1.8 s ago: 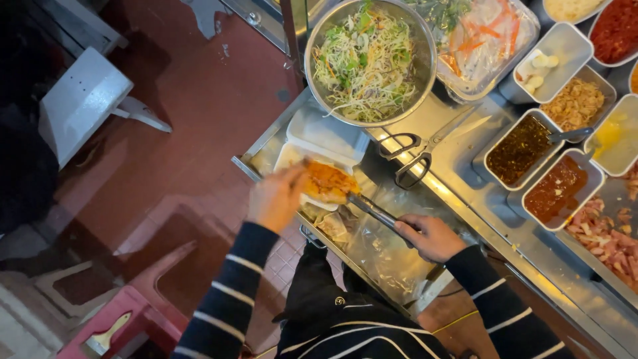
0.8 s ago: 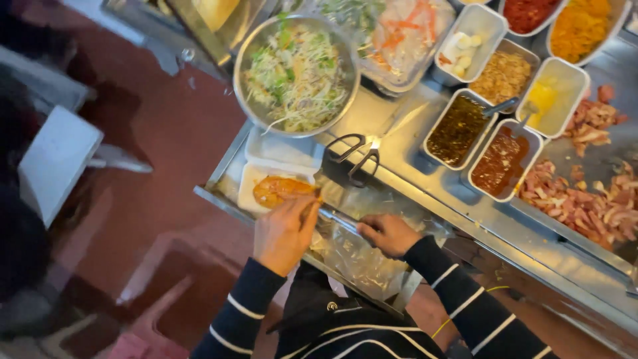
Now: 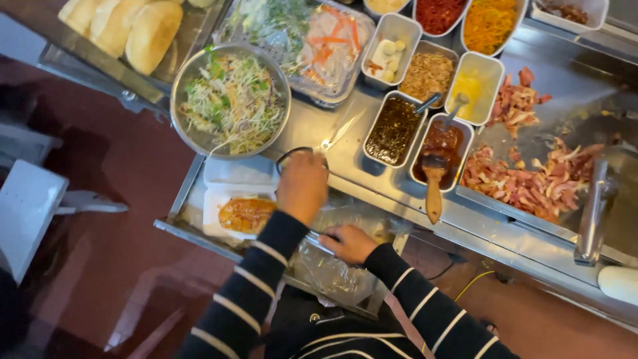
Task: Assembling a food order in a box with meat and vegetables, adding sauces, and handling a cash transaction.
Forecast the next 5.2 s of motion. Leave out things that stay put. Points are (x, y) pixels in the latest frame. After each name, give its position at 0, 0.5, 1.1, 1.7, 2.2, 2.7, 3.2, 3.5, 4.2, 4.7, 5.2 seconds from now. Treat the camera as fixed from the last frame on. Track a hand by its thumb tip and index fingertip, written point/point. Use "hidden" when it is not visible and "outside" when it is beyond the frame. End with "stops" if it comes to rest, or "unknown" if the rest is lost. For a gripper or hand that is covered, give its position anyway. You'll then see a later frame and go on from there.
metal tongs: (317, 239) (313, 237) (300, 247) (303, 248) (314, 249) (322, 240) (310, 241) (314, 240) (319, 240) (316, 239) (306, 235)
black-handled scissors: (323, 149) (271, 227) (241, 258) (243, 267) (238, 251) (235, 255) (227, 257) (234, 261) (237, 264) (234, 256) (229, 255)
sauce-glazed chicken fillet: (247, 214) (245, 213) (230, 218) (245, 218) (261, 220) (271, 215) (260, 228) (265, 217) (273, 219) (270, 227) (260, 227)
left hand: (330, 179)/(325, 161) (274, 260)/(260, 231) (256, 263)/(262, 264) (253, 279)/(259, 270) (250, 261)/(253, 255) (248, 267)/(253, 263) (238, 263)/(242, 266) (248, 274)/(250, 275) (249, 276)/(250, 278) (245, 264)/(243, 276) (241, 267)/(242, 269)
right hand: (316, 236)/(322, 241) (319, 233)/(320, 244) (303, 240)/(315, 256) (302, 241)/(316, 263) (322, 250)/(328, 263) (330, 237)/(335, 250) (315, 237)/(327, 252) (320, 237)/(327, 253) (326, 238)/(333, 253) (321, 237)/(326, 250) (311, 231)/(322, 246)

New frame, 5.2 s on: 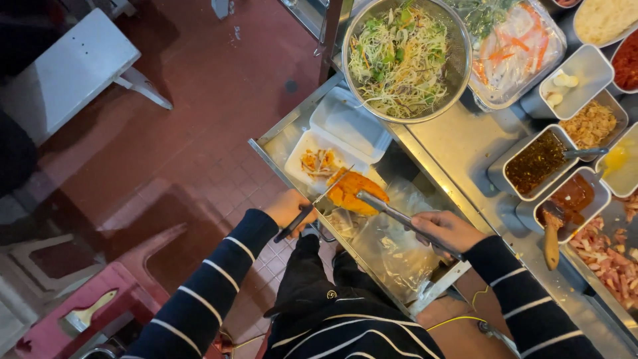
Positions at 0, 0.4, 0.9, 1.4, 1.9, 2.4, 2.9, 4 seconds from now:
metal tongs: (404, 220) (407, 221) (396, 226) (402, 221) (398, 219) (387, 230) (406, 228) (405, 211)
black-handled scissors: (312, 204) (316, 218) (326, 214) (315, 209) (327, 220) (326, 212) (322, 215) (316, 207)
sauce-glazed chicken fillet: (358, 192) (370, 181) (365, 188) (357, 194) (368, 179) (349, 184) (356, 195) (352, 184)
left hand: (317, 220)/(315, 222) (323, 236)/(320, 236) (336, 229)/(331, 234) (318, 223)/(319, 222) (333, 239)/(330, 236) (334, 229)/(335, 227) (326, 230)/(327, 227) (319, 221)/(322, 220)
right hand: (412, 219)/(416, 238) (414, 220)/(415, 238) (405, 228)/(400, 241) (408, 219)/(413, 237) (405, 216)/(409, 238) (394, 226)/(392, 244) (413, 224)/(417, 244) (408, 207)/(421, 230)

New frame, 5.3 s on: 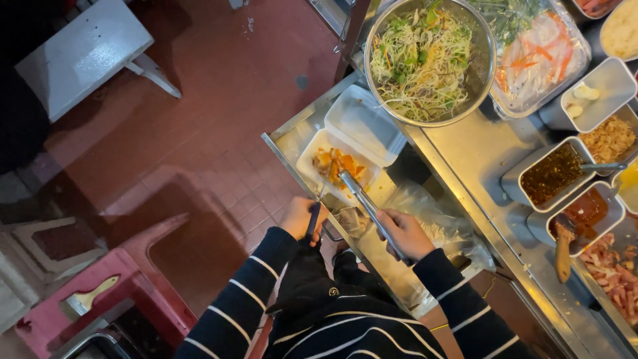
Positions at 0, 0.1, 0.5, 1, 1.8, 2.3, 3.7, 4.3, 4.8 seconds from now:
metal tongs: (373, 212) (377, 210) (394, 216) (400, 206) (400, 211) (395, 219) outside (630, 104) (530, 204)
black-handled scissors: (318, 201) (317, 201) (315, 208) (316, 205) (320, 209) (330, 212) (394, 213) (390, 205) (336, 208)
sauce-glazed chicken fillet: (342, 167) (343, 166) (348, 181) (350, 174) (343, 171) stops
peeled quail egg: hidden hidden hidden hidden hidden hidden hidden (594, 98) (489, 134)
left hand: (327, 214)/(328, 216) (326, 214)/(326, 215) (321, 225)/(319, 222) (321, 222)/(318, 222) (326, 222)/(325, 219) (334, 230)/(335, 223) (381, 240)/(380, 225) (385, 232)/(376, 211) (335, 233)/(329, 212)
right hand: (378, 211)/(375, 225) (383, 211)/(379, 221) (400, 210)/(403, 231) (405, 205)/(407, 221) (404, 208)/(407, 226) (401, 214)/(404, 238) outside outside (548, 221)/(530, 219)

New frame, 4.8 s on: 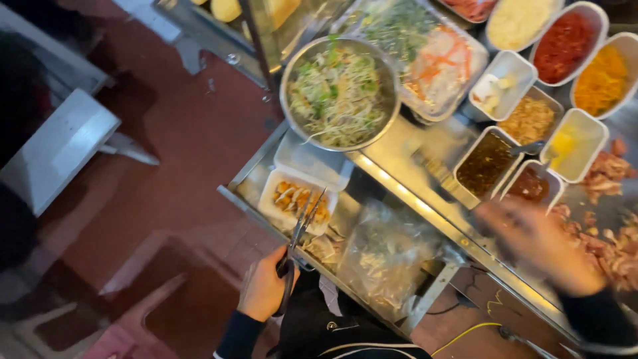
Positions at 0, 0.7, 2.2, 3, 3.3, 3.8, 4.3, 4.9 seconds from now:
metal tongs: (464, 197) (368, 221) (357, 237) (361, 225) (354, 223) (583, 128) (531, 82) (517, 118)
black-handled scissors: (295, 241) (277, 242) (293, 242) (290, 244) (288, 249) (326, 237) (345, 233) (320, 233)
peeled quail egg: (420, 140) (324, 203) (320, 208) (320, 197) (320, 197) (320, 197) (320, 197) hidden
peeled quail egg: hidden hidden hidden hidden hidden hidden (504, 80) (404, 148)
left hand: (297, 266)/(291, 246) (287, 263)/(282, 265) (304, 255)/(297, 264) (299, 257)/(302, 250) (296, 260)/(300, 252) (325, 259)/(334, 248) (347, 254)/(351, 245) (326, 247)/(331, 235)
right hand: (481, 211)/(469, 211) (374, 237)/(384, 233) (360, 235)/(360, 246) (365, 235)/(372, 234) (361, 238)/(369, 237) (584, 154)/(599, 148) (551, 92)/(543, 106) (540, 137)/(531, 149)

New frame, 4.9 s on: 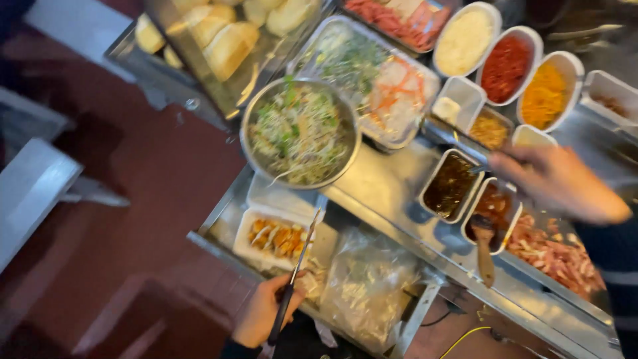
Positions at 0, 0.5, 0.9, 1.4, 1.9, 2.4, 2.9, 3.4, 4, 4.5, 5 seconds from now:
metal tongs: (469, 148) (351, 268) (323, 275) (314, 272) (316, 256) (316, 243) (436, 274) (350, 227) (182, 264) (201, 289) (227, 275)
black-handled scissors: (294, 277) (248, 290) (246, 283) (250, 279) (247, 273) (253, 284) (377, 191) (384, 188) stops
white foam clamshell box: (280, 216) (280, 216) (280, 216) (280, 216) (280, 216) (280, 216) (280, 216) (280, 216) (286, 216) (287, 221) (295, 293)
sauce-glazed chicken fillet: (277, 237) (277, 237) (277, 237) (277, 237) (277, 237) (277, 237) (277, 237) (277, 237) (277, 237) (273, 241) (288, 332)
peeled quail egg: (370, 180) (297, 243) (273, 254) (267, 252) (268, 234) hidden hidden hidden hidden hidden hidden
left hand: (303, 290)/(308, 275) (240, 313)/(235, 282) (236, 293)/(231, 280) (239, 293)/(234, 292) (239, 299)/(239, 291) (242, 312)/(244, 294) (369, 206)/(370, 196) (337, 268)/(328, 234) (201, 294)/(194, 294) (224, 303)/(229, 305) (274, 307)/(265, 288)
right hand: (491, 165)/(486, 175) (351, 262)/(361, 284) (321, 269)/(334, 290) (310, 267)/(325, 289) (313, 254)/(330, 273) (324, 265)/(333, 250) (434, 300)/(426, 284) (347, 253)/(339, 244) (312, 227)/(315, 233) (316, 237)/(313, 232) (344, 305)/(339, 281)

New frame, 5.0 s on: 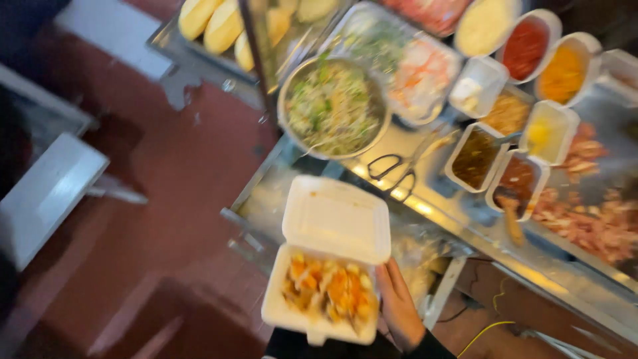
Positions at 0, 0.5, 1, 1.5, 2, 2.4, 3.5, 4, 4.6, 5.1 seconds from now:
metal tongs: (258, 250) (279, 240) (292, 214) (438, 37) (442, 9) outside (432, 6) outside (487, 8) outside
white foam clamshell box: (329, 259) (512, 252) (602, 245) (596, 104) (572, 39) (553, 30) (530, 50) (535, 44) (585, 63) (578, 55)
sauce-glazed chicken fillet: (327, 291) (508, 294) (602, 272) (598, 118) (580, 30) (553, 26) (528, 47) (537, 41) (579, 61) (569, 47)
stainless steel drawer: (344, 239) (357, 218) (366, 202) hidden hidden hidden hidden hidden hidden hidden
bunch of pink sausage strips: hidden hidden hidden hidden (463, 5) outside (507, 61) (511, 62) (549, 82) (541, 66)
left hand: (304, 281)/(293, 266) (303, 238)/(312, 246) (319, 219)/(328, 230) (427, 60)/(408, 50) (430, 13)/(420, 17) outside (420, 17)/(413, 18) (500, 0)/outside (480, 22)/(471, 8) outside
right hand: (379, 266)/(372, 247) (580, 287)/(555, 280) outside outside/(633, 121) (630, 32)/(607, 53) (600, 24)/(581, 40) (576, 58)/(555, 65) (589, 45)/(567, 63) (632, 79)/(611, 81) (623, 57)/(602, 79)

